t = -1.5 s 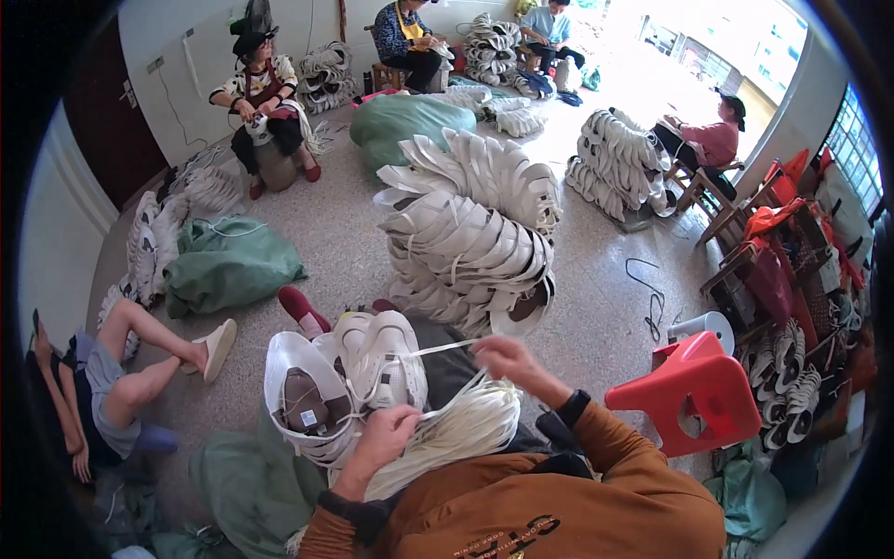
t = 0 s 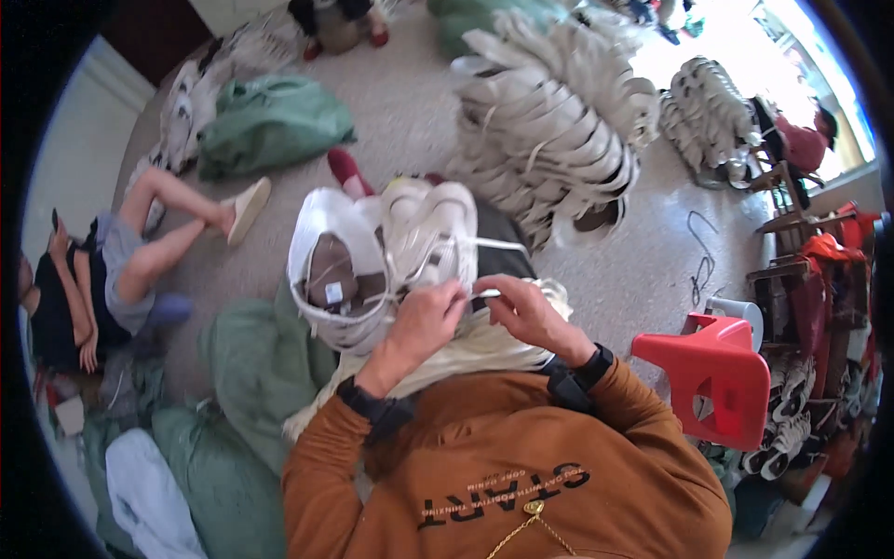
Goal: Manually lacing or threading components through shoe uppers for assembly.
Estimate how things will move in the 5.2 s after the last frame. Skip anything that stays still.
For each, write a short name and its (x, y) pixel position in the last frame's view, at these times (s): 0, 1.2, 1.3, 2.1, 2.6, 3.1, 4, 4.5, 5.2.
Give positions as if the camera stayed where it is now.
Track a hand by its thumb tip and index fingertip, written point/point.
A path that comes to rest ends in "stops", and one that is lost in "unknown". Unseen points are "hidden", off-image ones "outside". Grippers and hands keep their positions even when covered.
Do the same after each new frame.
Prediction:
white shoelace: (475, 266) (451, 273) (451, 272) (448, 267) (452, 267) (450, 267) (437, 266) (435, 259) (428, 240)
left hand: (464, 302)/(460, 294) (438, 233)/(429, 222) (438, 234)/(430, 220) (436, 257)/(452, 242) (444, 263)/(455, 246) (445, 259)/(455, 248) (440, 238)/(454, 236) (431, 244)/(449, 239) (416, 245)/(419, 240)
right hand: (492, 306)/(480, 290) (460, 273)/(463, 276) (461, 273)/(462, 275) (463, 263)/(460, 268) (463, 265)/(461, 271) (460, 266)/(458, 272) (449, 256)/(452, 246) (442, 260)/(439, 249) (431, 232)/(430, 221)

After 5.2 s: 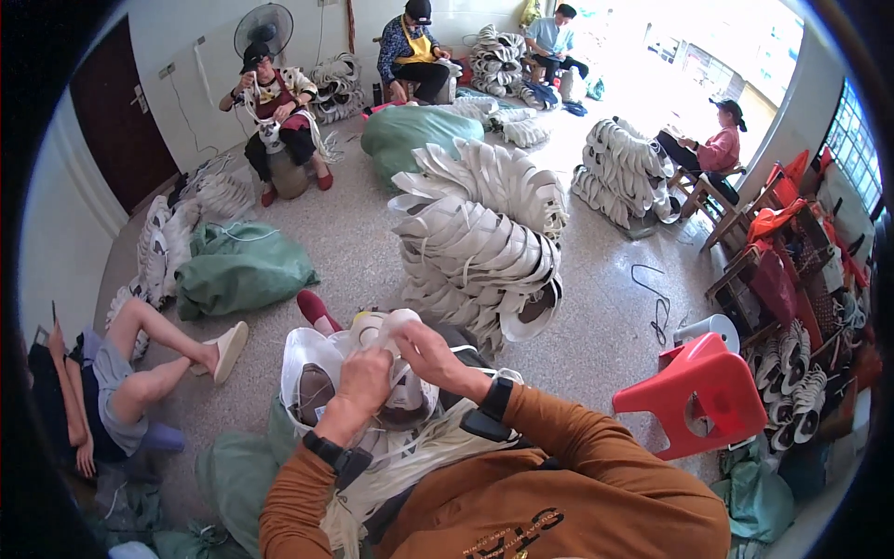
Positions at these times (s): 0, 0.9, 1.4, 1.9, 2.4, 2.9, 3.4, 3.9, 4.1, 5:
white shoelace: (394, 356) (438, 335) (443, 346) (429, 350) (437, 350) (431, 346) (429, 349) (417, 362) (420, 370) (416, 353)
left hand: (386, 362)/(387, 358) (374, 360)/(378, 357) (393, 348)/(394, 347) (397, 355)/(395, 349) (392, 367)/(388, 355) (392, 364)/(389, 361) (393, 364)/(393, 362) (399, 370)/(387, 357) (410, 396)/(399, 378) (414, 388)/(411, 387)
right hand: (396, 349)/(393, 340) (523, 287)/(510, 289) (515, 339)/(508, 342) (467, 363)/(458, 350) (420, 388)/(409, 375) (407, 372)/(404, 363) (403, 380)/(410, 379) (451, 397)/(447, 407) (463, 372)/(454, 388) (417, 371)/(414, 368)

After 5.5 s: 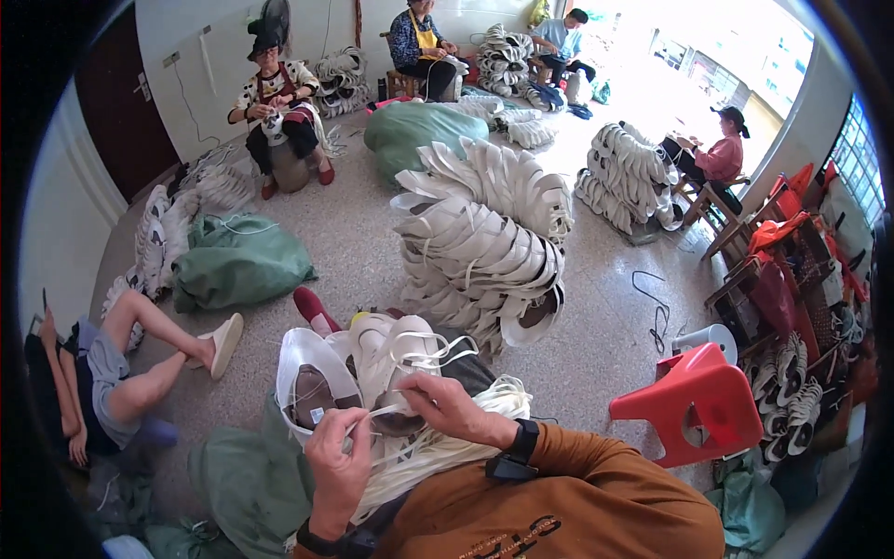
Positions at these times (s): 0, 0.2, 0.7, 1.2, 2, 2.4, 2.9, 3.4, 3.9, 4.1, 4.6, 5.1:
white shoelace: (391, 398) (396, 401) (409, 376) (408, 376) (396, 417) (389, 430) (413, 381) (407, 371) (410, 366) (402, 384) (405, 397) (416, 404)
left hand: (367, 420)/(365, 416) (366, 424)/(367, 419) (392, 418)/(389, 404) (393, 419)/(390, 419) (426, 392)/(387, 356) (432, 399)/(393, 362) (440, 420)/(437, 412) (434, 408)/(431, 403) (427, 400)/(424, 397) (429, 410)/(438, 419) (433, 442)/(434, 451) (437, 433)/(430, 433)
right hand: (405, 397)/(404, 390) (416, 391)/(414, 384) (405, 414)/(402, 408) (408, 427)/(403, 420) (396, 497)/(394, 495) (409, 524)/(402, 528) (458, 364)/(452, 364) (391, 349)/(381, 345) (400, 323)/(401, 311) (406, 340)/(405, 322) (436, 366)/(422, 356) (484, 394)/(476, 398)

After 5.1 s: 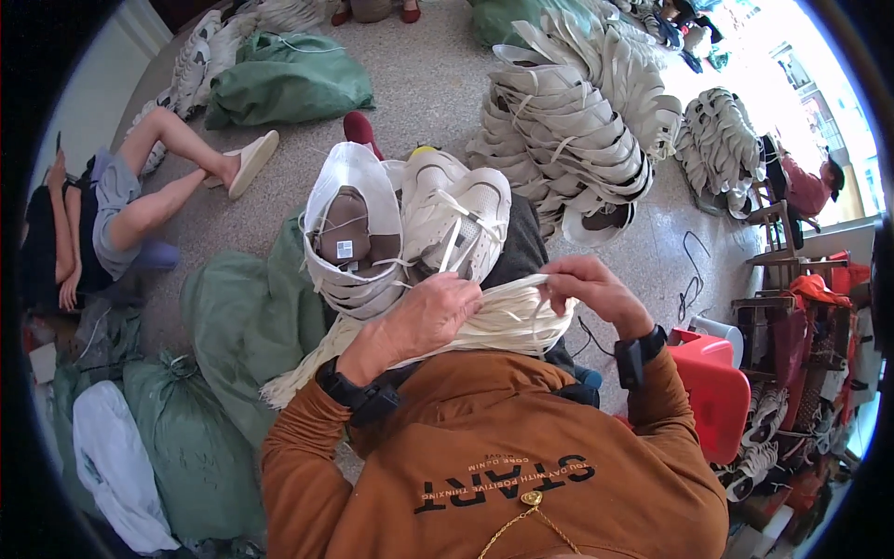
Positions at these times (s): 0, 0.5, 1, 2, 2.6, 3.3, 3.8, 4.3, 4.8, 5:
white shoelace: (468, 266) (454, 261) (449, 285) (462, 269) (469, 264) (473, 278) (480, 255) (465, 264) (455, 270) (455, 251)
left hand: (483, 307)/(473, 304) (438, 305)/(447, 330) (408, 350)/(419, 376) (473, 332)/(483, 348) (505, 327)/(516, 358) (509, 369)/(501, 388) (496, 378)/(485, 354) (476, 370)/(473, 362) (421, 285)/(424, 264) (447, 246)/(463, 244)
right hand: (545, 281)/(532, 282) (479, 170)/(491, 174) (497, 184)/(507, 169) (460, 261)/(480, 216) (464, 238)/(465, 184) (497, 206)/(483, 186) (498, 271)/(490, 266) (484, 239)/(467, 235) (464, 241)/(448, 251) (447, 288)/(433, 303)

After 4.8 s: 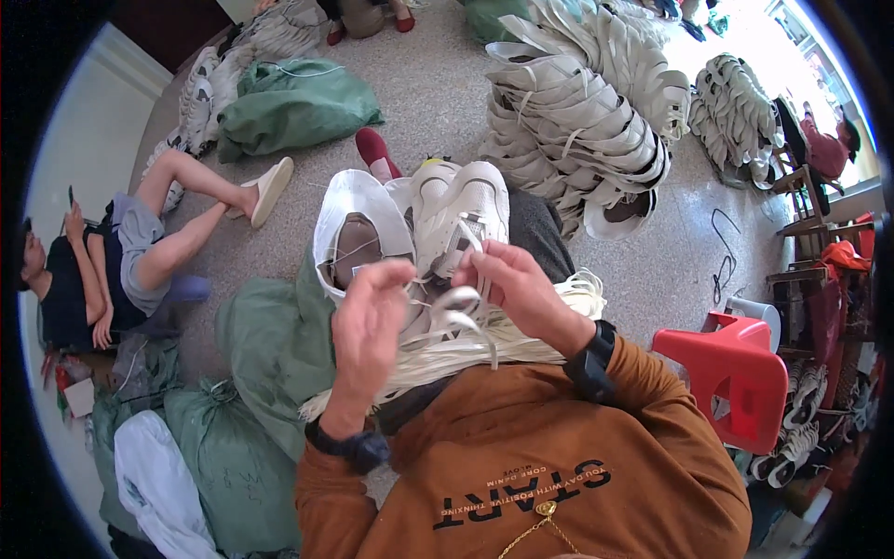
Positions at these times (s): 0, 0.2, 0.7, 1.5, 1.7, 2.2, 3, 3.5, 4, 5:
white shoelace: (467, 286) (466, 266) (480, 232) (501, 235) (499, 233) (492, 242) (453, 237) stops
left hand: (428, 309)/(430, 288) (457, 262)/(475, 256) (438, 229)/(432, 241) (365, 219)/(354, 236) (309, 209)/(304, 222) (458, 240)/(459, 226) (477, 255)/(469, 244) (493, 258)/(485, 240) (493, 250)/(490, 229) (480, 244)/(487, 243)
right hand: (472, 256)/(457, 268) (459, 306)/(448, 322) (579, 250)/(570, 278) (675, 260)/(670, 277) (698, 273)/(689, 285) (645, 265)/(640, 257) (512, 251)/(503, 256) (506, 240)/(503, 246) (503, 239)/(510, 238) (490, 254)/(501, 240)

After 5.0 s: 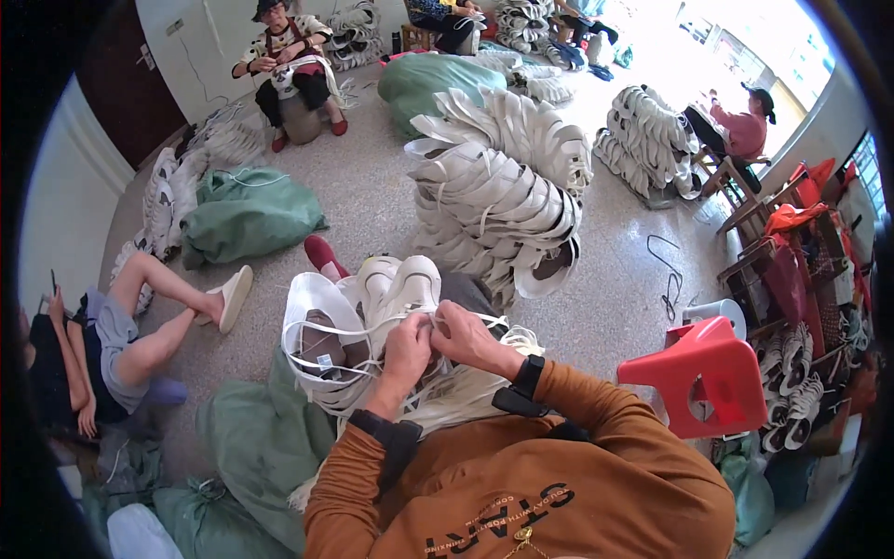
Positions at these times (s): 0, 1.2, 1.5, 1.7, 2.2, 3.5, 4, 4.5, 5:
curved stack of white shoe uppers: (363, 330) (381, 326) (389, 340) (397, 340) (397, 294) (387, 299) stops
white shoelace: (398, 317) (420, 315) (441, 329) (463, 324) (416, 259) (402, 222) (402, 222) hidden hidden
bundle of cream shoelaces: (444, 398) (446, 402) (431, 413) (426, 423) (431, 413) (446, 441) (481, 330) (480, 158) (480, 158)
left hand: (424, 322)/(431, 321) (385, 371)/(382, 362) (391, 379)/(386, 371) (388, 336)/(379, 331) (368, 222)/(363, 219) (404, 438)/(414, 442) (343, 365)/(369, 373) (412, 144)/(403, 117) (279, 423)/(285, 409)
right hand: (434, 329)/(441, 316) (522, 387)/(514, 361) (524, 390)/(519, 374) (533, 387)/(525, 370) (521, 347)/(509, 324) (530, 375)/(514, 353) (598, 230)/(591, 210) (610, 176)/(604, 153) (718, 451)/(713, 454)

